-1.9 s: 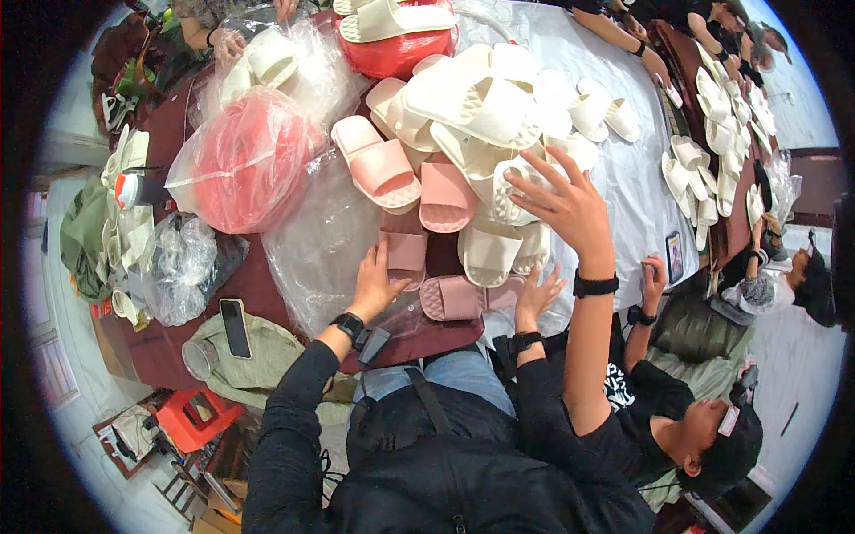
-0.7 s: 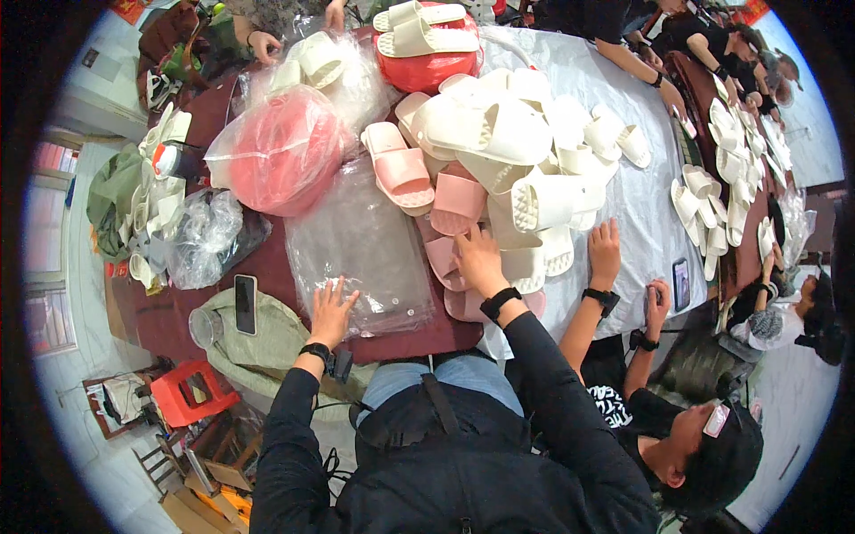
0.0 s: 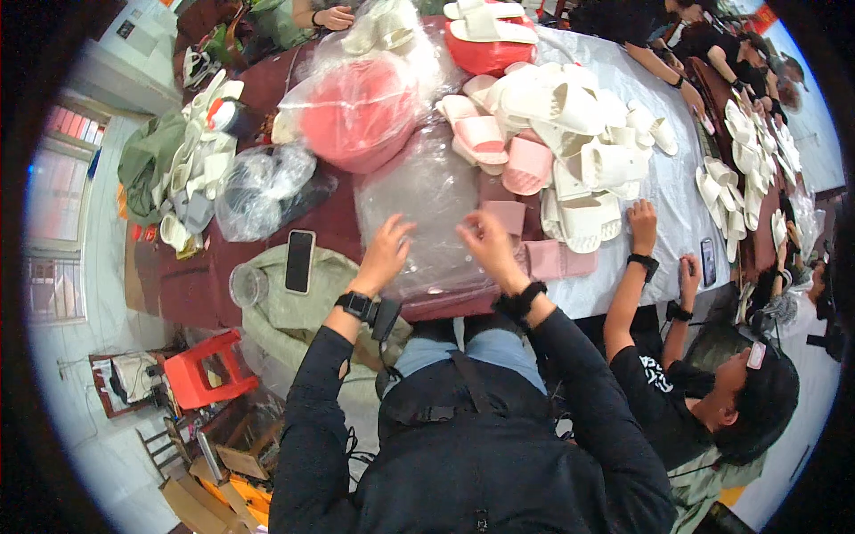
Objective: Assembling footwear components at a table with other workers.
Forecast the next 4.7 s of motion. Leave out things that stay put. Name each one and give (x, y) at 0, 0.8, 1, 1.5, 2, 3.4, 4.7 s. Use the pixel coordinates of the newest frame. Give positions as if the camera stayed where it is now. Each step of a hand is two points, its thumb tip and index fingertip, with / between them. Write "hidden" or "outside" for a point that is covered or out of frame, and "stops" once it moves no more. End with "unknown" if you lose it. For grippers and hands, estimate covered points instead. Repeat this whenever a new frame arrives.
dusty pink slipper: (502, 214) (502, 214) (502, 214) (480, 226) (503, 290) (400, 333) hidden
dusty pink slipper: (550, 259) (550, 259) (545, 262) (508, 259) (529, 337) (440, 340) hidden
clear plastic bag: (425, 216) (425, 216) (425, 216) (425, 216) (427, 223) (451, 326) hidden
black wrist camera with strap: (383, 318) (394, 330) (396, 333) (375, 339) (410, 339) (391, 409) (345, 375)
left hand: (406, 244)/(413, 225) (420, 287)/(422, 263) (423, 295)/(430, 266) (395, 280)/(407, 265) (450, 270)/(454, 250) (392, 347)/(393, 343) (379, 316)/(379, 307)
right hand: (455, 239)/(469, 216) (495, 257)/(508, 245) (549, 245)/(570, 237) (494, 253)/(494, 229) (541, 289)/(535, 298) (497, 352)/(483, 356) (552, 176)/(566, 169)

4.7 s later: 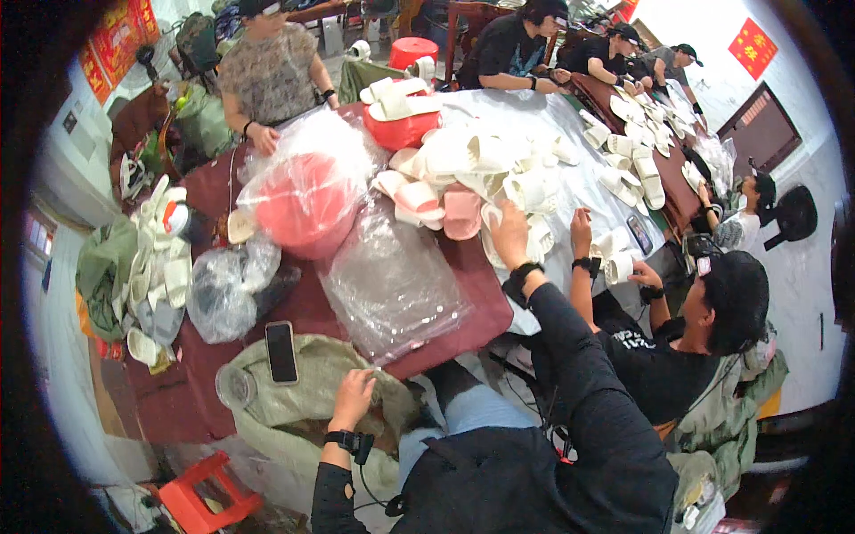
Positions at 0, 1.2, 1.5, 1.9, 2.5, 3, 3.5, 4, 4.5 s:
pair of white slippers: (514, 227) (475, 227) (480, 246) (498, 293) (452, 321) (460, 310) (418, 299) (367, 387) (328, 425)
clear plastic bag: (393, 287) (393, 287) (393, 287) (392, 285) (385, 284) (393, 289) (401, 302) (356, 403) (321, 442)
black wrist camera with strap: (359, 447) (395, 399) (391, 401) (392, 394) (391, 391) (423, 402) (418, 411) (398, 462) (387, 479)
left hand: (375, 382)/(371, 375) (390, 347)/(389, 323) (383, 338)/(393, 316) (391, 336)/(395, 323) (402, 326)/(406, 305) (446, 334)/(447, 311) (451, 330)/(451, 306) (361, 432)/(359, 437) (356, 474)/(340, 472)
right hand: (490, 215)/(499, 206) (489, 235)/(473, 236) (497, 255)/(497, 255) (509, 304)/(505, 301) (462, 305)/(454, 305) (477, 304)/(463, 304) (444, 282)/(432, 274) (394, 399)/(373, 399) (368, 433)/(336, 436)

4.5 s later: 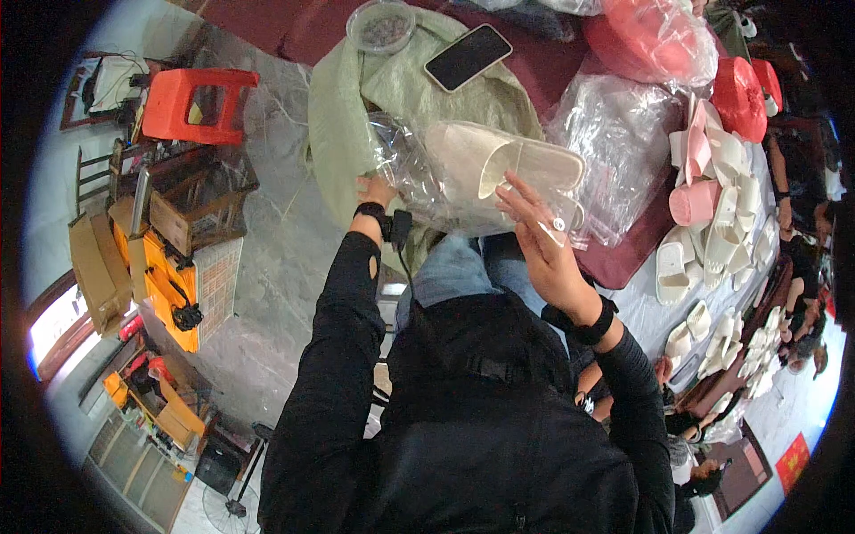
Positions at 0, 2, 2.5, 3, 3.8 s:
pair of white slippers: (505, 174) (449, 174) stops
clear plastic bag: (474, 174) (447, 189) (447, 189) (447, 189) hidden
black wrist camera with strap: (398, 227) (340, 185) (369, 214) (338, 308) (471, 216)
left hand: (386, 194)/(378, 177) outside outside (473, 342)/(461, 327) (584, 39)/(590, 52)
right hand: (519, 228)/(501, 193) (481, 259)/(472, 254) (479, 270)/(468, 264) (492, 286)/(481, 278) (455, 223)/(465, 161)

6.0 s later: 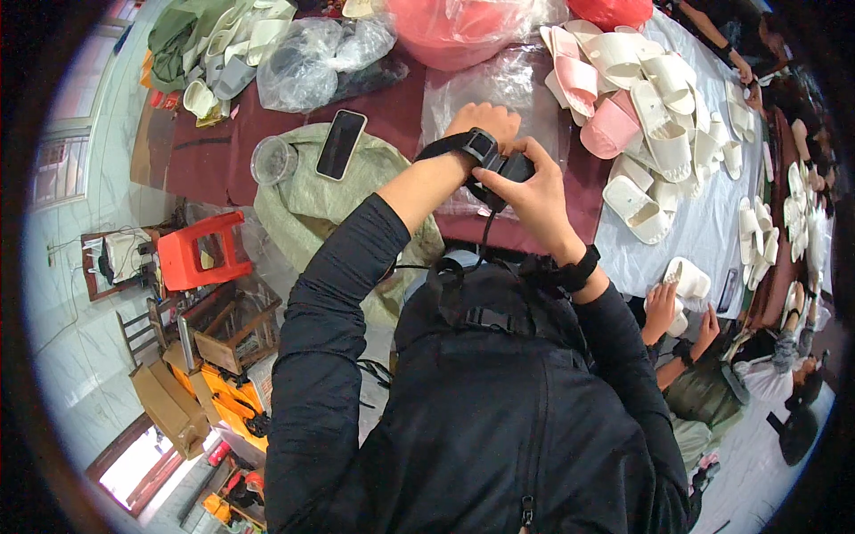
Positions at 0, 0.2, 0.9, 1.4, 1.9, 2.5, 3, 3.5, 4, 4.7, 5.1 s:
black wrist camera with strap: (502, 174) (509, 173) (506, 221) (522, 206) (480, 223) (460, 263) (449, 274) (436, 297) (431, 303) (409, 269) (402, 259)
left hand: (508, 137)/(503, 127) (497, 144)/(496, 135) (484, 251)/(477, 245) (450, 290)/(444, 272) (438, 281)/(440, 259) (399, 281)/(395, 249) (396, 302)/(406, 264) (385, 297)/(383, 260) (400, 278)/(385, 233) (396, 285)/(404, 248) (406, 270)/(397, 233)
right hand: (482, 174)/(506, 156) (490, 178)/(515, 164) (504, 234)/(510, 217) (516, 207)/(514, 173) (496, 217)/(481, 202) (456, 290)/(462, 260) (458, 296)/(460, 264) (444, 321)/(453, 286) (441, 327)/(433, 300) (415, 298)/(408, 274) (413, 292)/(399, 253)

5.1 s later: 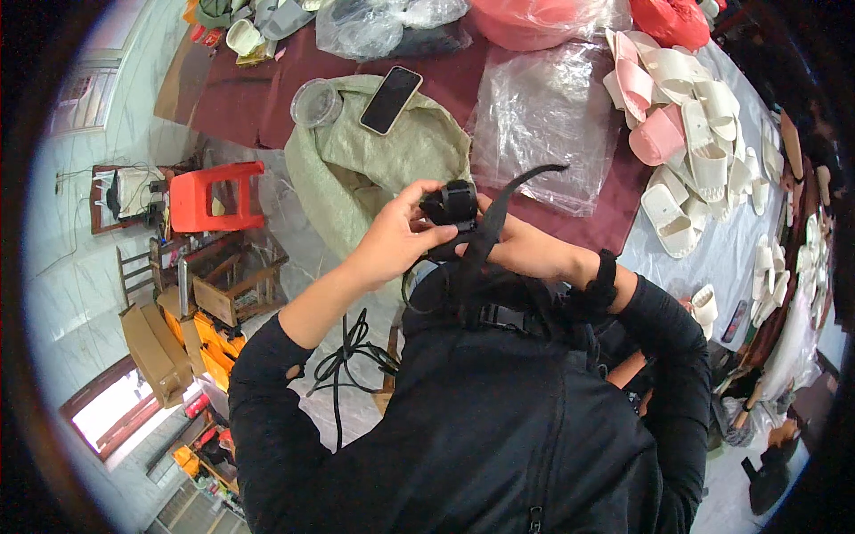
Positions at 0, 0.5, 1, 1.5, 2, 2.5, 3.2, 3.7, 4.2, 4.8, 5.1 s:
black wrist camera with strap: (452, 216) (287, 131) (432, 100) (483, 156) (519, 144) (540, 143) (548, 131) (536, 183) (537, 248) (501, 243) (511, 241)
left hand: (455, 228)/(450, 189) (270, 131)/(280, 117) (423, 129)/(416, 86) (482, 131)/(477, 117) (479, 82)/(516, 95) (534, 78)/(560, 55) (563, 59)/(578, 18) outside (714, 124)/(732, 127) outside outside
right hand: (459, 252)/(446, 211) (487, 205)/(501, 192) (451, 129)/(445, 90) (488, 195)/(489, 152) (521, 180)/(530, 136) (541, 175)/(533, 129) (561, 154)/(563, 114) (515, 200)/(517, 166) (503, 282)/(531, 210) (535, 241)/(549, 193) (533, 248)/(556, 235)

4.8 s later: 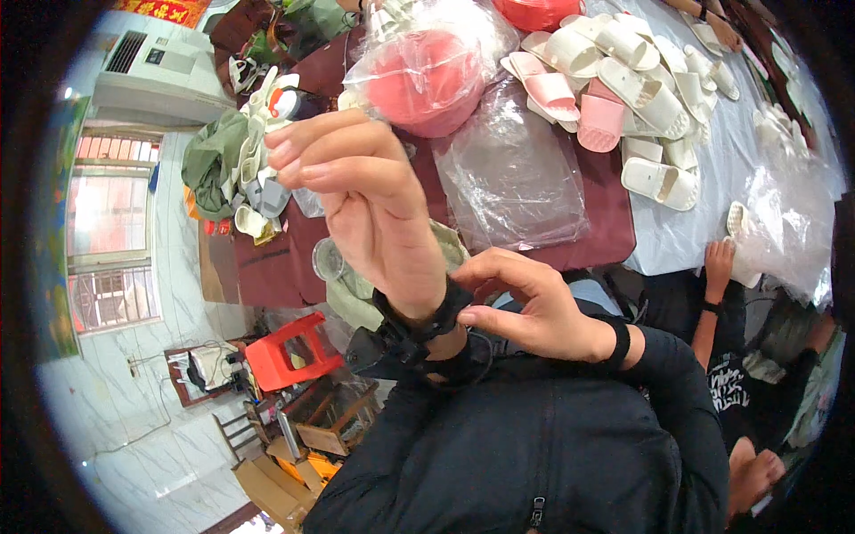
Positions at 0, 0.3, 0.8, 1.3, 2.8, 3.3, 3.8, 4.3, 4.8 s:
black wrist camera with strap: (387, 350) (394, 346) (391, 334) (511, 319) hidden hidden hidden hidden hidden
bundle of clear plastic bags: (788, 227) (788, 227) (788, 227) (788, 227) (721, 185) (717, 191) (626, 118) (521, 182) (516, 191)
left hand: (293, 150)/(266, 160) (280, 162)/(292, 148) (306, 136)/(299, 140) (634, 160)/(670, 211) (680, 217)/(692, 240) (705, 241)/(711, 245) (568, 255)/(589, 212) (517, 264)/(517, 233) (539, 255)/(542, 220)
right hand: (464, 319)/(457, 282) (469, 323)/(480, 306) (485, 313)/(493, 299) (510, 258)/(489, 235) (737, 233)/(728, 207) (678, 279)/(696, 244) (556, 276)/(551, 246) (532, 295)/(525, 279) (529, 282)/(513, 250)

